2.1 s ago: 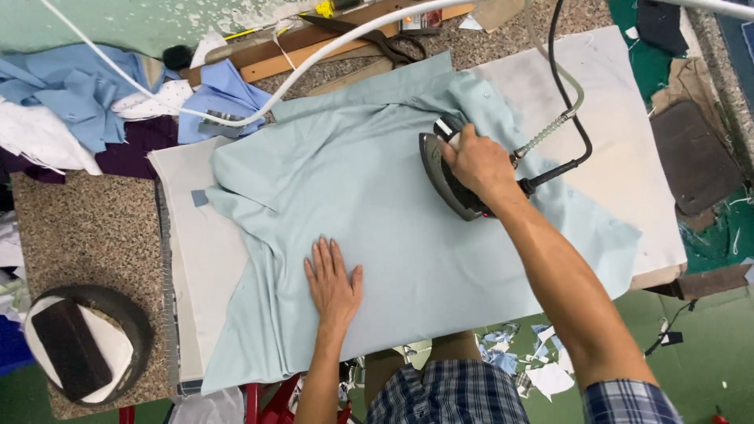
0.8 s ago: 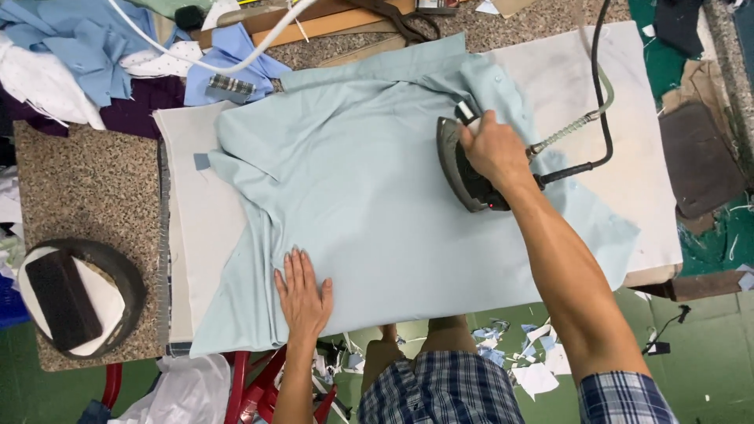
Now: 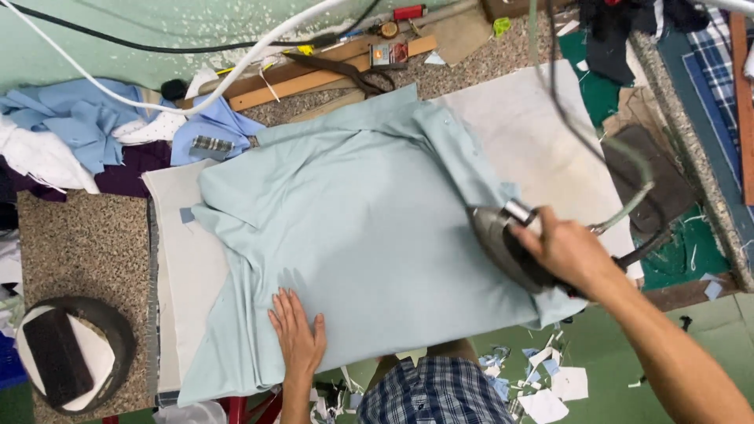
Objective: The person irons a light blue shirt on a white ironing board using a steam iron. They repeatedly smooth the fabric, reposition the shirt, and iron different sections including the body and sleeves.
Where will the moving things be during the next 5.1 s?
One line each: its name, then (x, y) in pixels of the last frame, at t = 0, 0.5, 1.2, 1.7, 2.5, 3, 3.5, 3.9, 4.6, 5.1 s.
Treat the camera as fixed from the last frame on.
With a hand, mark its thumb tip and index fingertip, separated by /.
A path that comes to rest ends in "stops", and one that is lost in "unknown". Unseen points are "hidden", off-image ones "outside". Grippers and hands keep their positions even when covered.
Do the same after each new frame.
light blue shirt: (371, 241) (371, 241) (371, 241) (379, 221) (379, 231) (512, 303) (571, 394) (449, 392) (355, 402) (362, 275)
steam iron: (524, 247) (546, 143) (549, 136) stops
dark rectangular wooden block: (60, 355) (60, 355) (38, 357) (151, 284) (181, 277) stops
round white-topped pressing ham: (75, 353) (75, 353) (75, 353) (75, 353) (61, 354) (103, 337) (354, 278) (358, 285) (358, 285) hidden
left hand: (318, 315)/(288, 291) (402, 277)/(377, 248) (98, 351)/(47, 369) (167, 303)/(142, 285) (41, 389)/(58, 404) (90, 379)/(100, 375) (325, 308)/(320, 295) outside/(380, 392) outside (194, 204)/(143, 193)
right hand: (517, 230)/(537, 230) (544, 133)/(567, 113) (321, 182)/(313, 173) (303, 134)/(311, 113) (300, 133)/(308, 130) (593, 315)/(582, 287) outside outside outside/(441, 417) (453, 180)/(449, 134)

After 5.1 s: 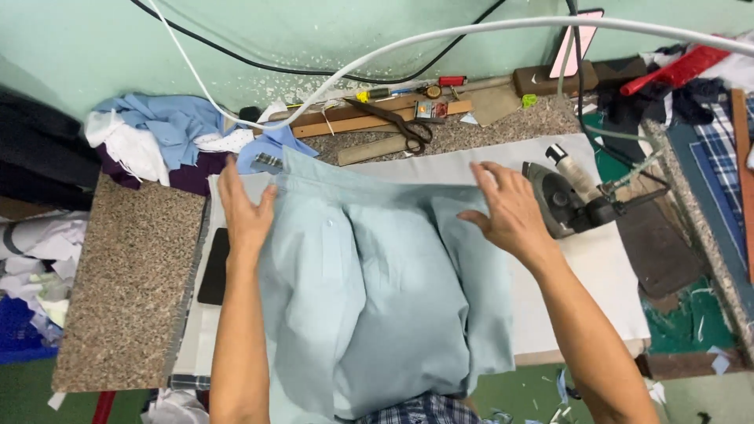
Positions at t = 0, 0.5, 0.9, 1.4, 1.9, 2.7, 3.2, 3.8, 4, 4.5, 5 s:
light blue shirt: (383, 289) (372, 299) (364, 291) (375, 292) (380, 295) (388, 289) (395, 292) (392, 296) stops
steam iron: (565, 198) (565, 198) (565, 198) (565, 198) (565, 198) (565, 198) (565, 198) (567, 197) (565, 194) (409, 263) (370, 262)
left hand: (267, 192)/(233, 176) (337, 334)/(307, 315) (331, 339)/(332, 335) (328, 351)/(315, 333) (379, 387)/(376, 383) (349, 271)/(345, 248) (376, 287)/(358, 254) (453, 294)/(438, 265) (391, 277)/(372, 251) (379, 303)/(343, 287) (379, 303)/(331, 293)
right hand: (479, 209)/(480, 169) (547, 186)/(556, 163) (466, 302)/(471, 284) (432, 280)/(435, 265) (466, 239)/(473, 241) (386, 246)/(392, 231) (424, 265)/(427, 244) (566, 172)/(577, 155) (555, 174)/(562, 170) (381, 261)/(388, 239) (337, 270)/(347, 253)

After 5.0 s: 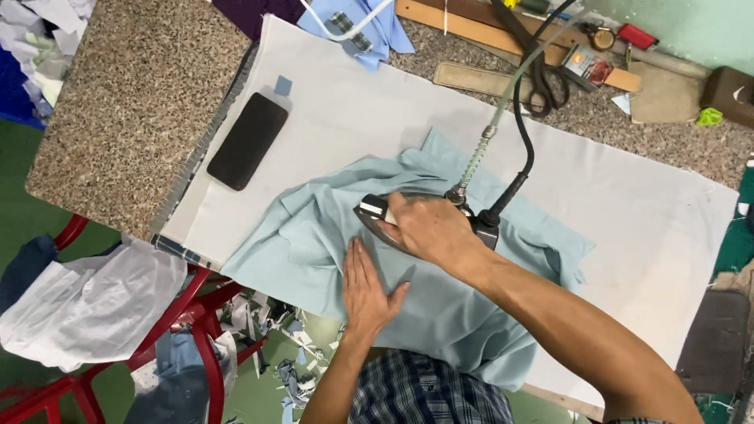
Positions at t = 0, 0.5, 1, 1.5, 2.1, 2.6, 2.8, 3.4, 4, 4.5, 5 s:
light blue shirt: (412, 271) (412, 271) (412, 271) (412, 271) (412, 271) (412, 271) (412, 271) (419, 259) (422, 254) (432, 255) (433, 256)
steam iron: (418, 226) (471, 242) (460, 213) (405, 262) (581, 302) (658, 329) (662, 327) (651, 324) stops
left hand: (411, 281)/(362, 243) (408, 281)/(360, 243) (406, 280)/(359, 242) (366, 323)/(309, 296) (445, 281)/(412, 238) (469, 341)/(457, 292) (430, 325)/(425, 291) (338, 203)/(332, 197) (369, 129)/(359, 131) (348, 290)/(345, 252) (335, 321)/(324, 310)
right hand: (386, 230)/(405, 214) (458, 243)/(478, 222) (444, 214)/(459, 193) (370, 285)/(388, 264) (591, 287)/(614, 287) (684, 312)/(703, 314) (654, 362)/(704, 347) (500, 243)/(502, 241) (574, 220)/(574, 227) (430, 323)/(473, 298) (475, 365)/(470, 354)

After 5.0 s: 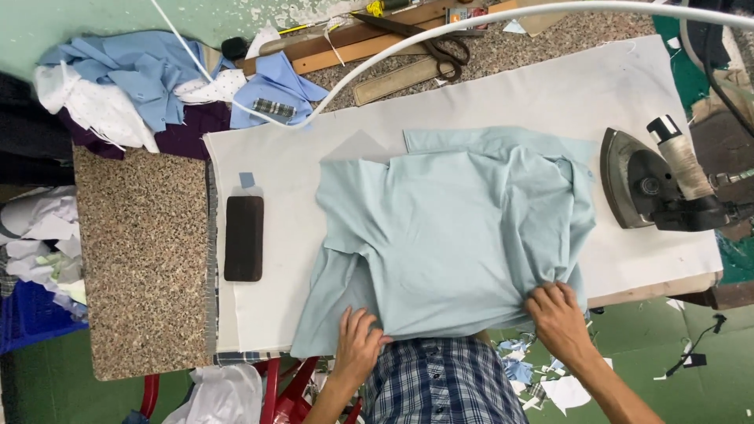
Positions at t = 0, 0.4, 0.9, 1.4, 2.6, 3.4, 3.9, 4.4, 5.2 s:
steam iron: (650, 183) (650, 183) (650, 183) (652, 176) (420, 245) (411, 295) (432, 231) (481, 247) (675, 176)
left hand: (393, 339)/(379, 335) (435, 311)/(421, 272) (435, 217)/(424, 185) (505, 298)/(493, 251) (387, 253)/(395, 171) (385, 257)/(393, 174) (386, 256)/(394, 173) (387, 254)/(402, 181) (274, 232)/(244, 221)
right hand: (536, 308)/(525, 301) (468, 264)/(473, 232) (450, 207)/(452, 184) (655, 202)/(696, 166) (410, 218)/(436, 227) (405, 279)/(429, 291) (429, 208)/(454, 219) (489, 213)/(515, 230) (688, 132)/(723, 149)

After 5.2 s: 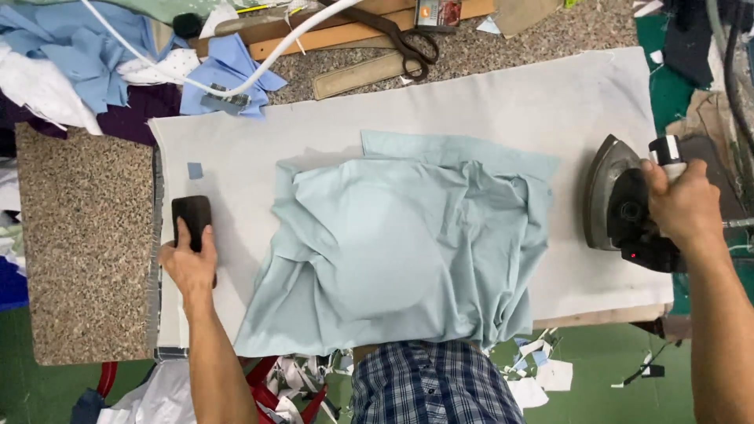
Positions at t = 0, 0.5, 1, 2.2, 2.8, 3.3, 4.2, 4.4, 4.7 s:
steam iron: (630, 206) (617, 189) stops
dark rectangular wooden block: (193, 236) (400, 248) (223, 299) (193, 268) stops
left hand: (215, 232)/(183, 219) (425, 261)/(413, 232) (252, 307)/(227, 281) (343, 122)/(333, 104) (341, 317)/(338, 277) (357, 262)/(342, 233) (371, 275)/(352, 233) (394, 284)/(375, 241) (456, 320)/(443, 273)
right hand: (646, 163)/(681, 183) (616, 231)/(667, 187) (475, 239)/(485, 228) (484, 187)/(488, 187) (404, 326)/(428, 293) (385, 242)/(391, 215) (443, 317)/(433, 291) (564, 248)/(601, 225) (645, 205)/(666, 172)

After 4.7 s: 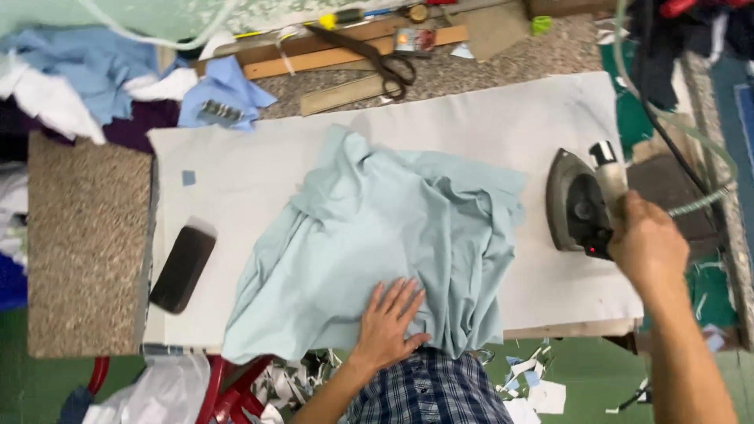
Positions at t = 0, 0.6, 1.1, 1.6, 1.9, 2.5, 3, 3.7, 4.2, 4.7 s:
steam iron: (586, 206) (448, 240) (346, 263) (352, 262) (347, 257) (492, 261) (595, 235) (590, 230) stops
dark rectangular wooden block: (183, 269) (183, 269) (181, 263) (203, 337) (220, 363) (309, 283) (354, 285) (546, 145) (539, 146) (539, 146)
left hand: (426, 327)/(416, 281) (317, 287)/(287, 262) (201, 267)/(166, 250) (172, 351)/(210, 316) (191, 380)/(240, 341) (322, 307)/(306, 271) (368, 305)/(359, 273) (546, 167)/(559, 143) (312, 216)/(322, 186) (238, 210)/(243, 212)
right hand: (611, 220)/(631, 189) (445, 243)/(458, 209) (328, 261)/(353, 244) (327, 264)/(347, 245) (318, 269)/(342, 247) (483, 255)/(510, 236) (600, 207)/(631, 211) (599, 207)/(623, 208) (477, 305)/(500, 287) (353, 369)/(362, 379)

